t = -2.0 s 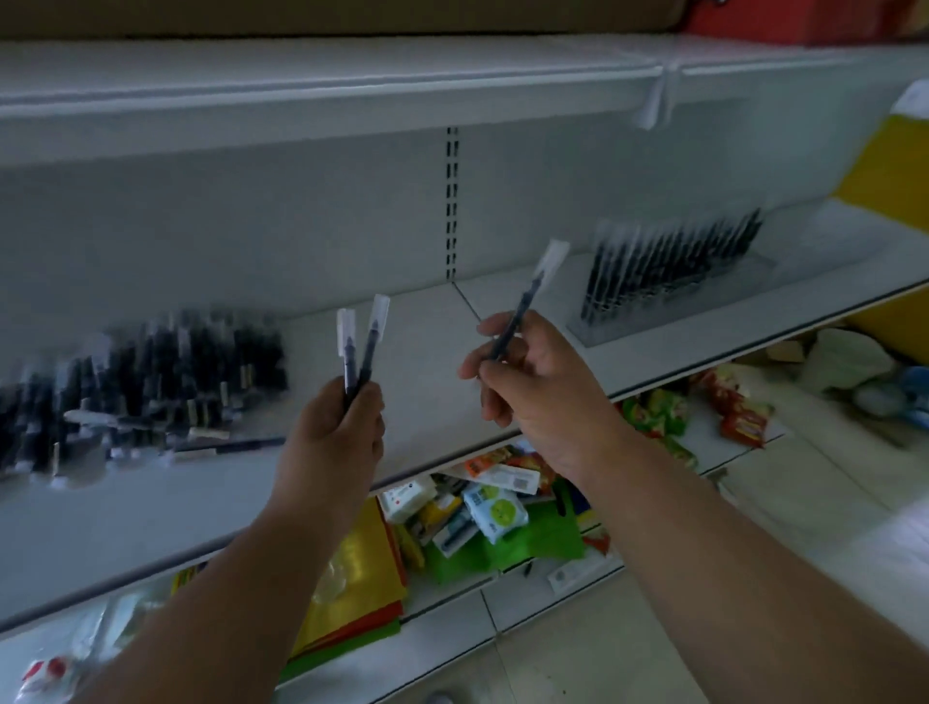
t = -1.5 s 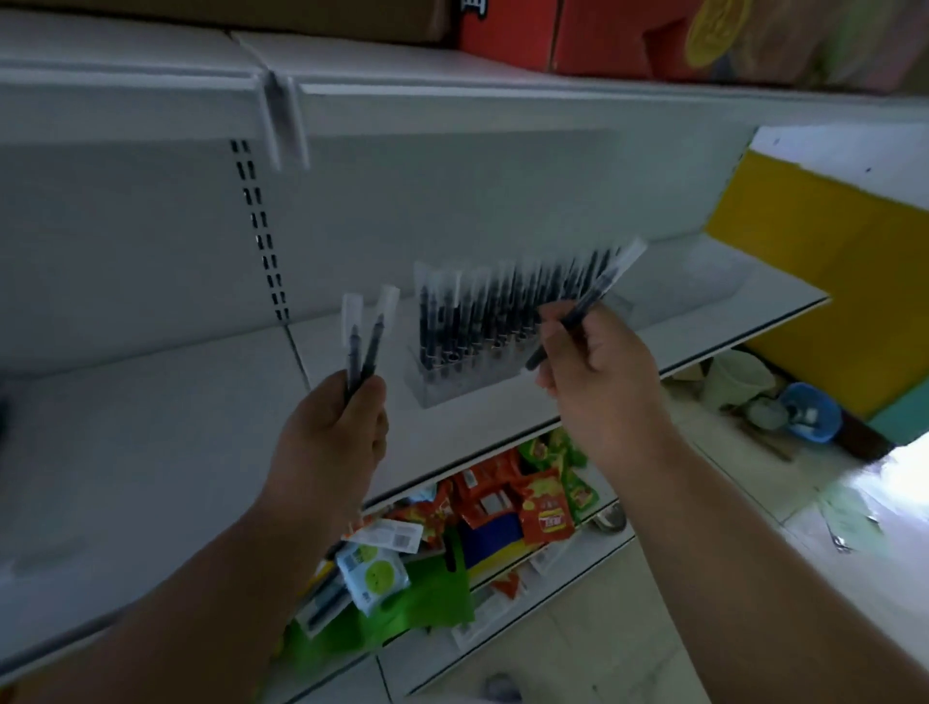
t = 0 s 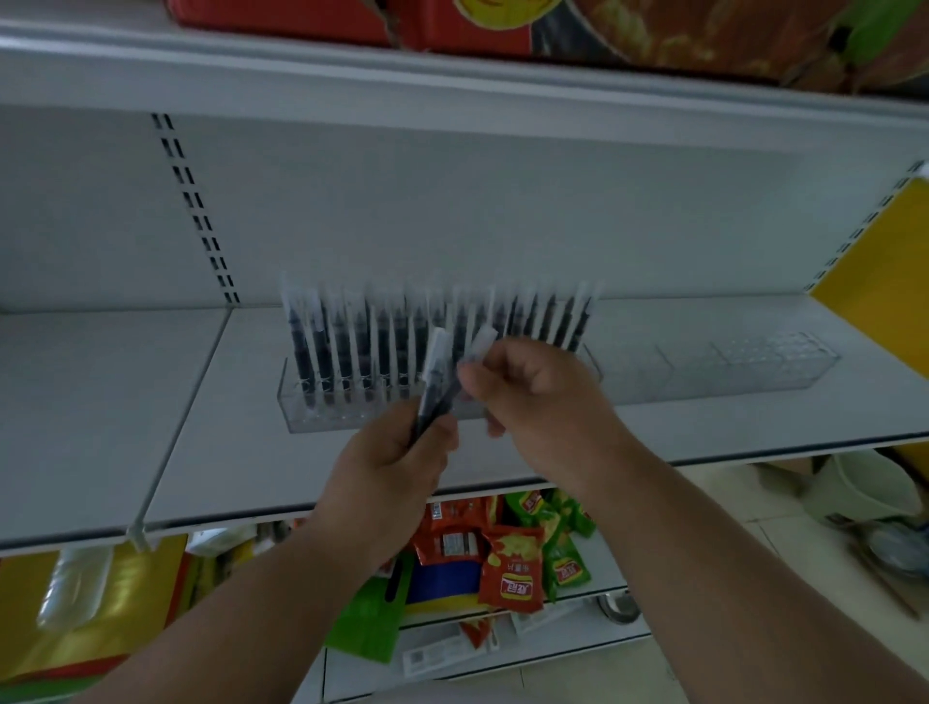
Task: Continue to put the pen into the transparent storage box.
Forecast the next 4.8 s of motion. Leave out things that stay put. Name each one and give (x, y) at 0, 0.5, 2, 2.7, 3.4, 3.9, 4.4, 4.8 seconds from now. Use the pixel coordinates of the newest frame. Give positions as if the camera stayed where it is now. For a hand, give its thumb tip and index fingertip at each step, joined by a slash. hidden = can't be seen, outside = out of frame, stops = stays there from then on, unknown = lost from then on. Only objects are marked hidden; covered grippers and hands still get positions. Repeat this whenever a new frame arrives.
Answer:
black pen with clear cap: (462, 375) (559, 315) (550, 331) hidden hidden hidden hidden hidden
black pen with clear cap: (433, 382) (422, 387) (442, 369) (601, 300) (554, 339) hidden hidden hidden
left hand: (445, 415)/(441, 450) (432, 425)/(441, 457) (452, 404)/(454, 435) (491, 426)/(480, 380) (486, 430)/(479, 382) (448, 434)/(440, 387) outside outside
right hand: (461, 366)/(470, 392) (573, 278)/(576, 303) (535, 323)/(565, 344) (621, 257)/(624, 259) (559, 306)/(573, 321) (507, 355)/(528, 325) outside outside

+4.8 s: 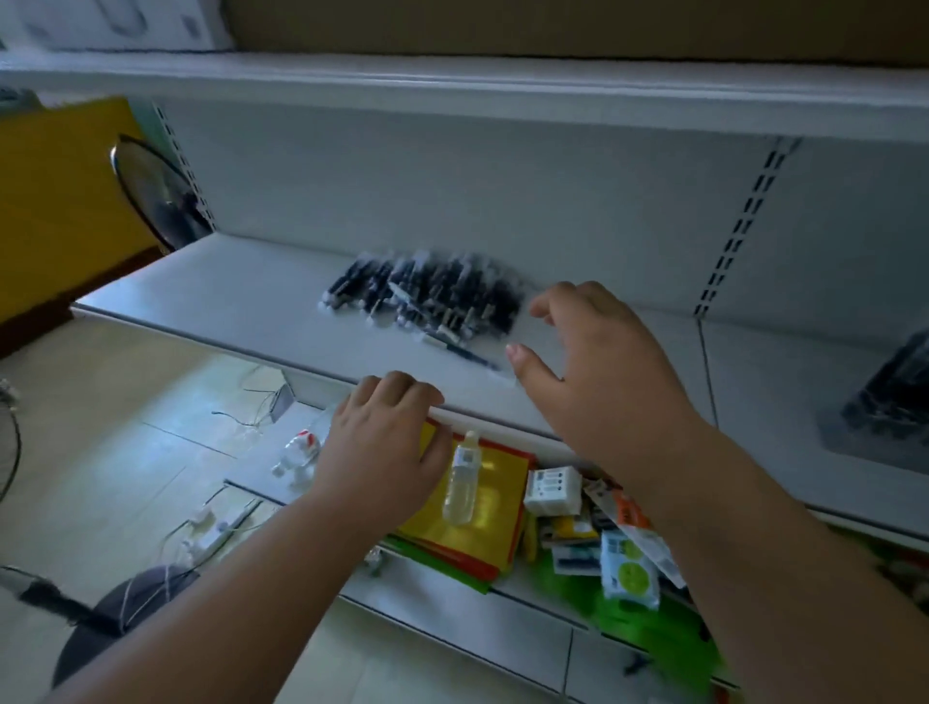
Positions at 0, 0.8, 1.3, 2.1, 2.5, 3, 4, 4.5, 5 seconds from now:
black pen with clear cap: hidden hidden hidden (378, 282) (439, 345) (443, 325) outside outside outside
black pen with clear cap: hidden hidden hidden (334, 238) (348, 248) (373, 274) (908, 468) outside outside
black pen with clear cap: hidden hidden hidden (333, 226) (346, 234) (366, 262) (912, 443) outside outside
left hand: (445, 423)/(438, 402) (328, 307)/(328, 297) (341, 282)/(323, 283) (322, 266)/(309, 284) (335, 278)/(326, 299) (360, 308)/(349, 334) (866, 511)/(849, 544) outside outside
right hand: (510, 341)/(529, 313) (348, 271)/(366, 256) (336, 250)/(357, 237) (392, 281)/(407, 268) (442, 345)/(443, 344) (448, 330)/(454, 330) outside outside outside

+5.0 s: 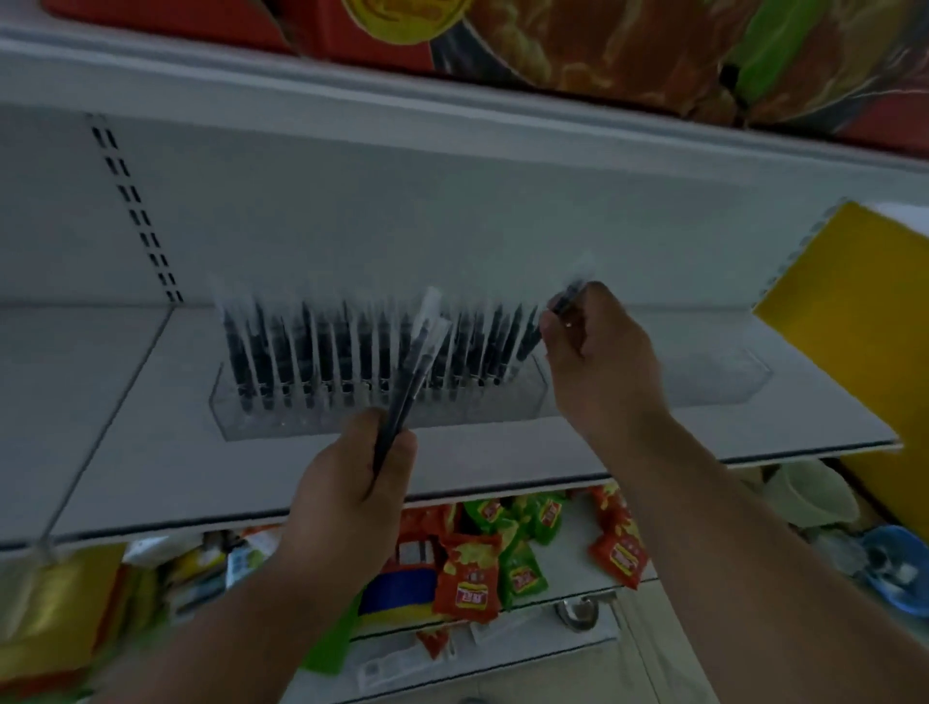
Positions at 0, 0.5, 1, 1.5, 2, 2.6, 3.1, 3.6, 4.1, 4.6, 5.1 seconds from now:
black pen with clear cap: (553, 312) (519, 325) hidden hidden hidden hidden hidden hidden hidden hidden hidden
black pen with clear cap: (418, 377) (447, 384) (528, 357) (578, 302) (540, 347) hidden hidden hidden hidden hidden hidden
black pen with clear cap: (411, 359) (437, 367) (516, 343) (476, 359) (470, 382) (394, 358) (217, 324) (203, 355) (210, 369) hidden hidden
left hand: (404, 428)/(397, 464) (454, 440)/(454, 473) (538, 407)/(525, 437) (500, 417)/(512, 437) (496, 441)/(500, 460) (357, 440)/(353, 464) (200, 452)/(212, 402) (196, 456)/(218, 407) (187, 466)/(216, 405) outside/(17, 573) outside
right hand: (548, 312)/(561, 326) (512, 328)/(530, 342) (528, 345)/(545, 364) (590, 283)/(583, 293) (537, 336)/(559, 343) (407, 321)/(420, 352) (216, 306)/(241, 328) (201, 330)/(219, 352) (199, 357)/(240, 369) outside/(23, 437) unknown

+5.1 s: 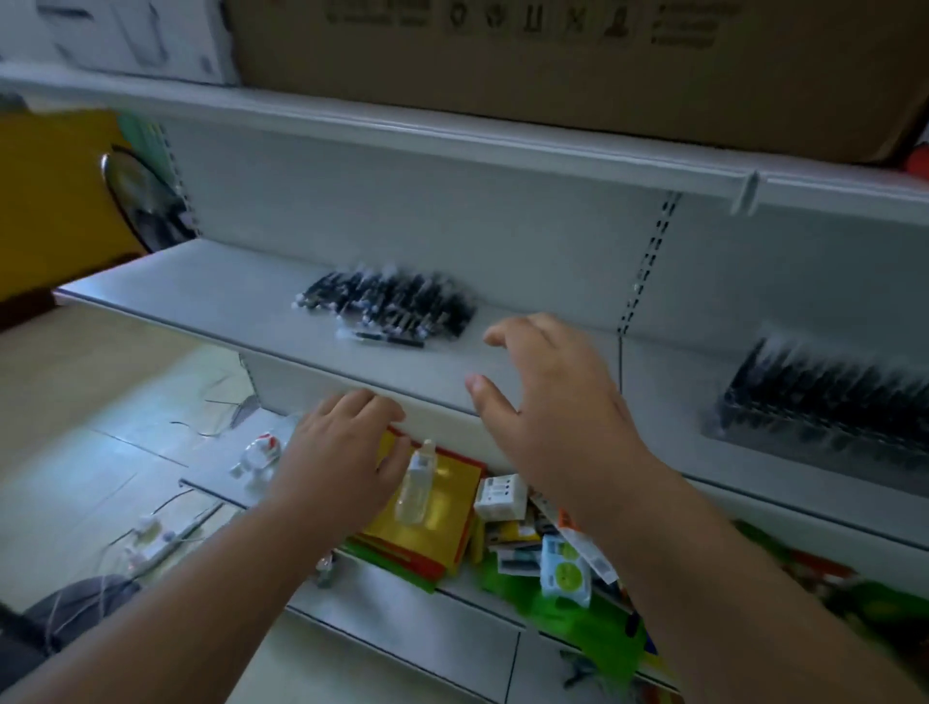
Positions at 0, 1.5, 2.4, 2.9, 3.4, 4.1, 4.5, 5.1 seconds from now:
black pen with clear cap: (383, 338) (383, 338) (383, 338) (383, 338) (383, 338) (375, 348) (412, 300) (744, 454)
black pen with clear cap: hidden hidden (298, 278) (288, 278) (282, 260) (285, 260) (327, 278) (558, 363)
black pen with clear cap: hidden hidden hidden hidden (283, 252) (283, 257) (323, 277) (552, 368)
left hand: (405, 435)/(398, 424) (300, 288)/(302, 282) (292, 293)/(269, 294) (279, 297)/(258, 300) (266, 277)/(246, 285) (259, 290)/(239, 298) (300, 310)/(279, 317) (525, 401)/(502, 419)
right hand: (470, 371)/(483, 334) (310, 269)/(331, 260) (321, 272)/(338, 269) (332, 278)/(344, 275) (349, 288)/(353, 283) (370, 335)/(371, 335) (390, 288)/(395, 284) (723, 433)/(751, 413)

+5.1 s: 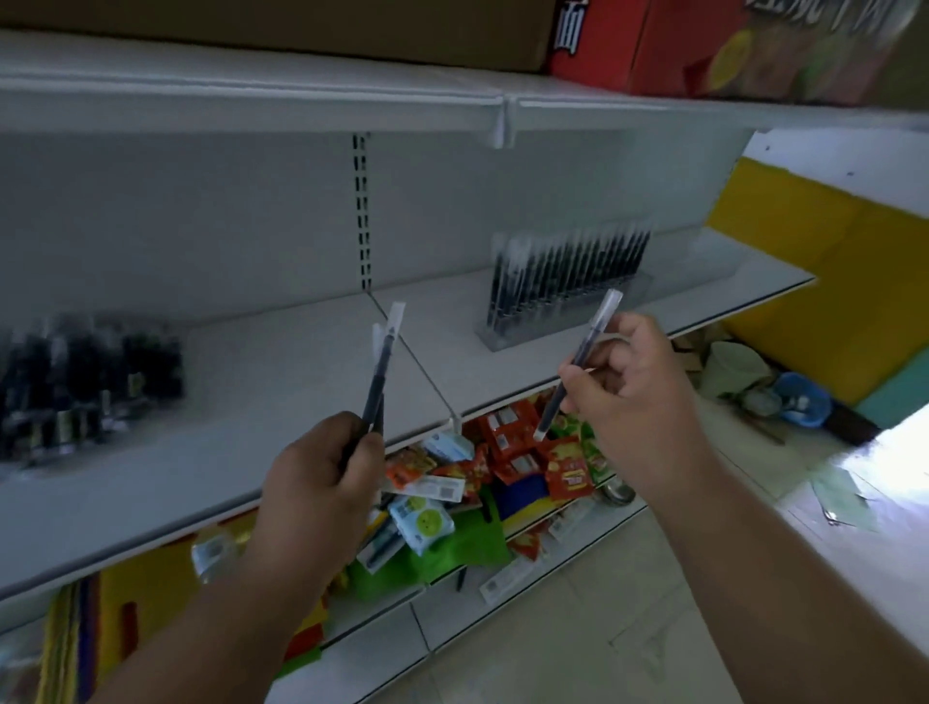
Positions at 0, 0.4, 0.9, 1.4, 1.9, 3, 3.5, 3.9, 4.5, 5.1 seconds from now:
black pen with clear cap: (578, 364) (608, 286) (555, 245) hidden hidden hidden hidden hidden hidden hidden
black pen with clear cap: (382, 372) (450, 315) (456, 307) (494, 315) (526, 324) (548, 276) hidden hidden hidden hidden
black pen with clear cap: (377, 380) (447, 323) (455, 315) (496, 328) (512, 313) (481, 325) (522, 311) (585, 264) (553, 266) hidden
left hand: (370, 434)/(361, 473) (436, 362)/(434, 391) (453, 356)/(465, 377) (505, 367)/(517, 389) (513, 362)/(531, 386) (486, 376)/(511, 392) (517, 360)/(530, 380) (558, 330)/(545, 330) (537, 350)/(519, 319) (534, 357)/(523, 318)
right hand: (564, 359)/(584, 334) (601, 289)/(598, 296) (538, 253)/(553, 268) (527, 296)/(529, 308) (525, 308)/(536, 312) (535, 278)/(557, 249) (548, 295)/(553, 297) (590, 248)/(591, 263) (550, 268)/(569, 273) (550, 307)/(561, 295)

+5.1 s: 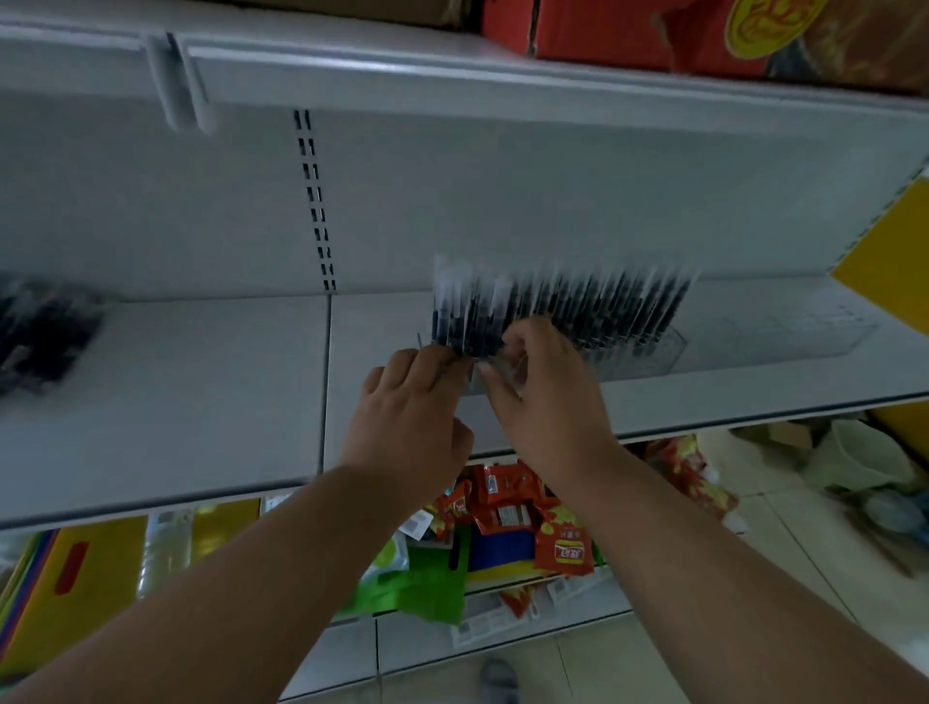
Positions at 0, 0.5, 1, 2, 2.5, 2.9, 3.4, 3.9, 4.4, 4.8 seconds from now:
left hand: (452, 426)/(458, 370) (230, 530)/(219, 505) outside outside outside outside outside outside outside outside
right hand: (482, 366)/(503, 352) (246, 421)/(258, 377) outside outside outside outside outside outside outside outside

